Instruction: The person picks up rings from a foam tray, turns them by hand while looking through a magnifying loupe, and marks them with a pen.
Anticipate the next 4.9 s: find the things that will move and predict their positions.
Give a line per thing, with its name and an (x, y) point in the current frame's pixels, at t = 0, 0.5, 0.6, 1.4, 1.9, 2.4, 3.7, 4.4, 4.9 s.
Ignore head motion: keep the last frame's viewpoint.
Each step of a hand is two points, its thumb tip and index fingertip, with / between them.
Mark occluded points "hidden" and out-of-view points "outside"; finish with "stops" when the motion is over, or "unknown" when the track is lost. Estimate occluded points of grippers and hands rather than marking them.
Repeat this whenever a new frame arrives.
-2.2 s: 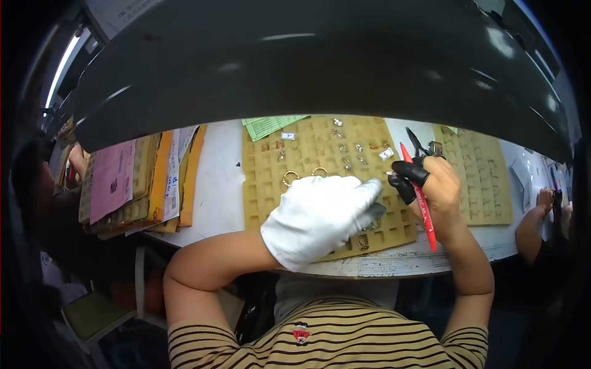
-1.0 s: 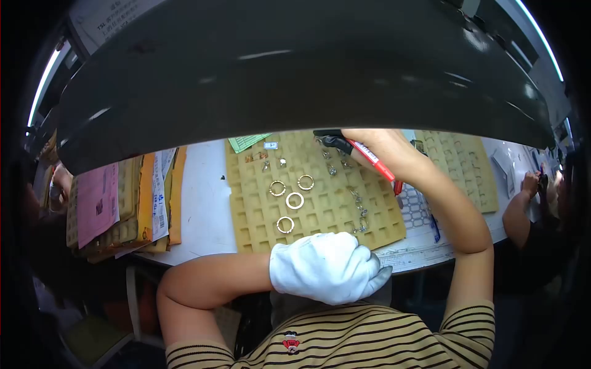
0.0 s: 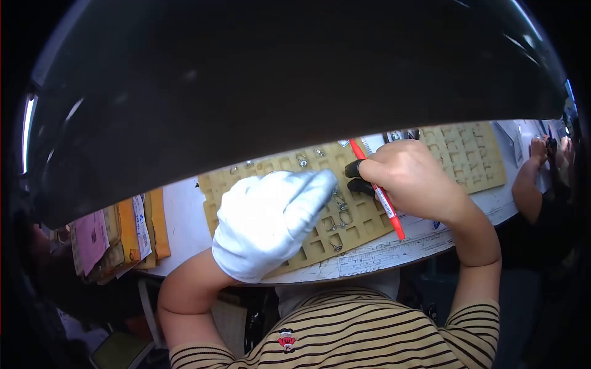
red marker pen: (378, 189) (379, 191) (380, 191) (381, 212) (384, 217) (385, 220) (381, 214) (374, 214) (380, 217)
silver ring with large clear stone: (338, 196) (329, 184) (332, 192) (332, 188) (336, 192) (337, 191) (334, 197) (336, 192) hidden
left hand: (307, 209)/(326, 176) (307, 193)/(314, 167) (321, 202)/(321, 179) (322, 205)/(318, 193) (334, 215)/(331, 199) (334, 213)/(324, 200) (314, 214)/(315, 184) (324, 202)/(338, 199) (327, 205)/(338, 198)
right hand: (376, 179)/(379, 175) (364, 193)/(351, 182) (359, 200)/(345, 184) (364, 194)/(373, 186) (363, 199)/(376, 193) (359, 196)/(353, 187) (350, 211)/(344, 184) (352, 196)/(343, 173) (354, 195)/(339, 169)

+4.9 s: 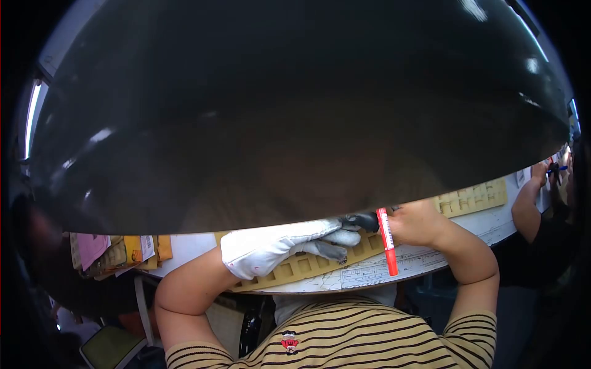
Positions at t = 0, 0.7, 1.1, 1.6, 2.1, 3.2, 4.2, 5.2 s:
red marker pen: (386, 234) (397, 230) (403, 230) (421, 253) (420, 252) (420, 249) (422, 213) (417, 213)
left hand: (337, 221)/(347, 214) (340, 212)/(350, 214) (340, 213)/(349, 216) (327, 219)/(332, 223) (316, 229)/(315, 231) (323, 225)/(321, 223) (340, 214)/(346, 212) (339, 212)/(347, 219)
right hand: (362, 212)/(351, 187) (359, 211)/(357, 194) (362, 208)/(364, 185) (366, 227)/(372, 219) (363, 229)/(371, 218) (360, 232)/(371, 223) (364, 209)/(359, 191) (366, 192)/(358, 178)

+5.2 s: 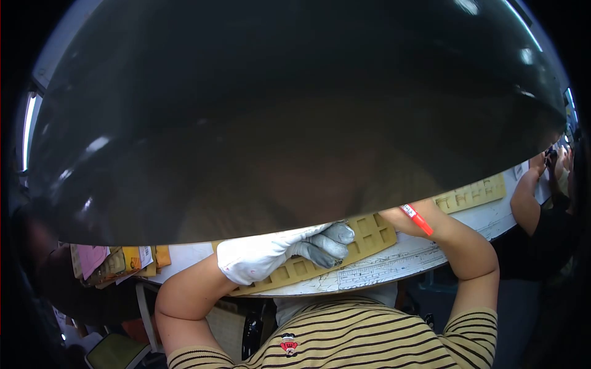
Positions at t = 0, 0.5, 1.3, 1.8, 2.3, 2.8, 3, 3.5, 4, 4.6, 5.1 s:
red marker pen: (410, 211) (394, 223) (406, 212) (400, 218) (390, 229) (396, 231) (399, 231) (394, 234) (389, 235) (389, 230) (398, 230)
left hand: (330, 213)/(340, 220) (337, 220)/(337, 227) (330, 214)/(337, 219) (325, 209)/(334, 214) (318, 215)/(324, 219) (326, 218)/(337, 221) (324, 214)/(337, 221) (326, 221)/(334, 220) (317, 217)/(324, 216) (321, 211)/(339, 215) (329, 217)/(340, 218)
right hand: (357, 192)/(348, 178) (351, 214)/(340, 195) (351, 210)/(342, 195) (350, 220)/(340, 190) (360, 225)/(338, 199) (349, 231)/(336, 200) (348, 232)/(336, 202) (348, 232)/(335, 201) (357, 239)/(340, 206) (358, 230)/(341, 199) (349, 225)/(340, 198)

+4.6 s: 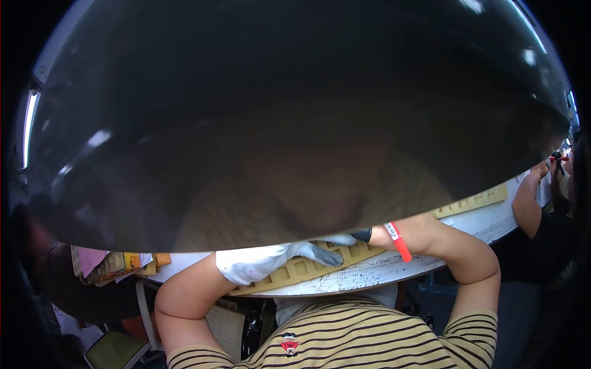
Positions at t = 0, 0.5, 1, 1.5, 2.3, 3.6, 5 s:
red marker pen: (392, 232) (400, 231) (397, 226) (398, 219) (391, 224) (405, 223) (400, 234)
left hand: (324, 212)/(342, 215) (331, 217)/(342, 219) (328, 207)/(344, 217) (331, 208)/(341, 210) (332, 218)/(343, 218) (333, 221)/(336, 217) (324, 223)/(319, 202)
right hand: (360, 230)/(343, 200) (351, 226)/(343, 198) (354, 218)/(344, 194) (350, 207)/(350, 191) (366, 222)/(345, 193) (354, 225)/(346, 191) (368, 217)/(364, 200)

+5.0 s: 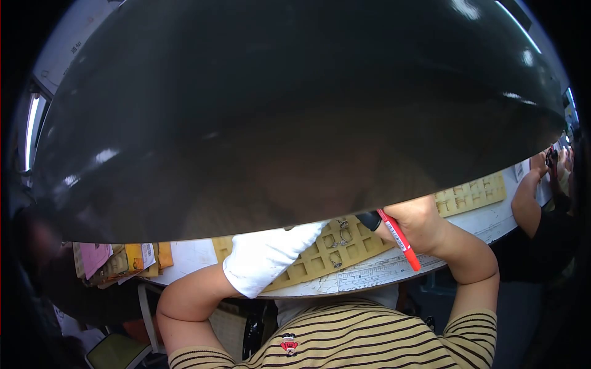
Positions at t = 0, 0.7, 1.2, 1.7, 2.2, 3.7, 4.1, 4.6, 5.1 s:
red marker pen: (396, 235) (399, 236) (394, 229) (403, 217) (405, 223) (415, 213) (426, 209) (406, 217) (391, 256)
left hand: (321, 225)/(317, 205) (332, 219)/(333, 205) (334, 222)/(346, 228) unknown
right hand: (365, 219)/(360, 202) (368, 211)/(374, 203) (360, 210)/(360, 200) (358, 197)/(352, 182) (358, 205)/(350, 196) (352, 210)/(345, 213) (351, 204)/(340, 209) (347, 209)/(339, 210) (368, 223)/(359, 212)

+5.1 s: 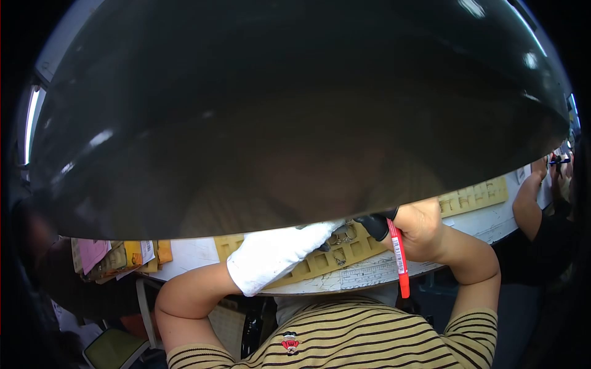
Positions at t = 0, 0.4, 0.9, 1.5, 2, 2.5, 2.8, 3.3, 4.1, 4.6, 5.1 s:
red marker pen: (398, 254) (395, 258) (395, 244) (397, 251) (397, 250) (397, 247) (394, 247) (416, 201) (393, 181) stops
silver ring with large clear stone: hidden hidden hidden (349, 218) (349, 216) (353, 213) (350, 211) (347, 203) (349, 205) (345, 200) (348, 205)
left hand: (334, 230)/(331, 210) (338, 223)/(336, 207) (326, 224)/(326, 206) (332, 226)/(331, 209) (333, 219)/(334, 205) (331, 219)/(335, 203) (330, 219)/(334, 202) (328, 217)/(329, 201) (332, 218)/(331, 200) stops
right hand: (375, 220)/(367, 209) (373, 226)/(371, 218) (370, 214)/(361, 194) (371, 219)/(360, 205) (367, 218)/(360, 198) (372, 216)/(358, 197) (371, 217)/(361, 200) (387, 178)/(397, 172) (425, 151)/(427, 144) (407, 156)/(404, 159) (403, 159)/(406, 153)

